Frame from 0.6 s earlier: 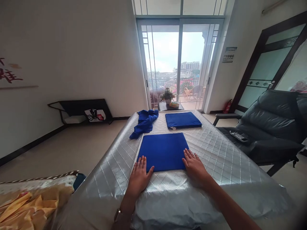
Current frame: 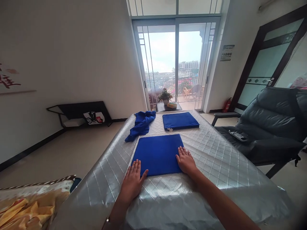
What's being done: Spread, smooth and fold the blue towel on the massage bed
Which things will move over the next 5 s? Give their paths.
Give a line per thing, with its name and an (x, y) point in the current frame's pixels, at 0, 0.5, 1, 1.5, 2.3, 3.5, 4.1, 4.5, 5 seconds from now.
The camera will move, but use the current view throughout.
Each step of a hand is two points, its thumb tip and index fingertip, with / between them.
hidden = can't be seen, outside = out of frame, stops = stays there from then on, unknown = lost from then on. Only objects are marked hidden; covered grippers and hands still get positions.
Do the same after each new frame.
left hand: (148, 171)/(141, 160) (183, 157)/(179, 149) (151, 158)/(147, 151) (146, 157)/(141, 151) (140, 158)/(134, 152) (152, 151)/(151, 145) (147, 150)/(142, 145) stops

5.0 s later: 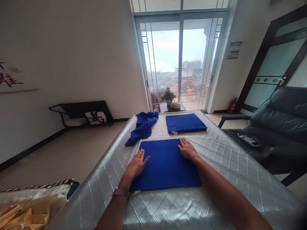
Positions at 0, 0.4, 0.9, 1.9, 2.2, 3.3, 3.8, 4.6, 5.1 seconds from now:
left hand: (148, 157)/(144, 150) (166, 155)/(161, 148) (183, 144)/(180, 140) (151, 145)/(145, 141) stops

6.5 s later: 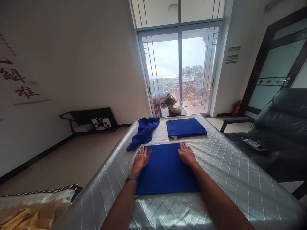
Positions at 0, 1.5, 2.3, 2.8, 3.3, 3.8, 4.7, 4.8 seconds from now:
left hand: (150, 152)/(145, 147) (152, 153)/(148, 148) (185, 160)/(184, 152) (157, 161)/(153, 154) (145, 166)/(142, 159) (146, 166)/(141, 159) (181, 169)/(177, 159) (171, 170)/(168, 161)
right hand: (179, 150)/(181, 144) (178, 154)/(180, 147) (179, 161)/(179, 151) (178, 157)/(180, 150) (178, 157)/(181, 150) (178, 164)/(182, 155) (181, 168)/(182, 158) (180, 167)/(183, 158)

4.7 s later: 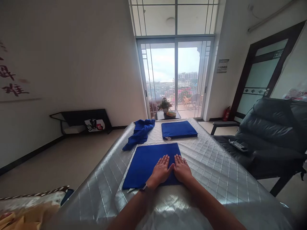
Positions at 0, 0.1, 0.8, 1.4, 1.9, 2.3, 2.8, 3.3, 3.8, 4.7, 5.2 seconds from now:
left hand: (173, 165)/(170, 157) (165, 167)/(161, 159) (142, 175)/(138, 165) (142, 173)/(139, 163) (181, 184)/(179, 170) (146, 184)/(142, 172) (140, 183)/(132, 173) (139, 184)/(131, 172) (137, 187)/(140, 183) (137, 186)/(139, 187) (138, 186)/(139, 187)
right hand: (173, 165)/(175, 157) (173, 164)/(175, 156) (174, 165)/(175, 157) (175, 180)/(177, 169) (177, 184)/(176, 170) (175, 181)/(177, 170) stops

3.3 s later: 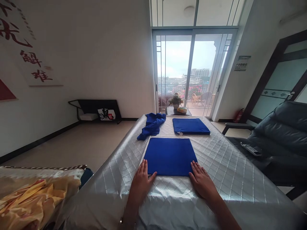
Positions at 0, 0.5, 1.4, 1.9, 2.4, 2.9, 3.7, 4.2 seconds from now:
left hand: (155, 171)/(147, 159) (153, 173)/(155, 171) (154, 173)/(155, 174) (155, 172)/(156, 174) (185, 174)/(185, 167) (182, 167)/(176, 156) (156, 167)/(148, 156) (157, 167)/(149, 156)

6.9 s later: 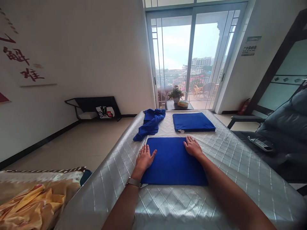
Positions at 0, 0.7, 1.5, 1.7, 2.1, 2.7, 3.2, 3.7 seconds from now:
left hand: (156, 151)/(147, 146) (179, 152)/(174, 144) (169, 143)/(164, 138) (162, 142)/(157, 138) (161, 141)/(154, 137) (158, 141)/(152, 137) stops

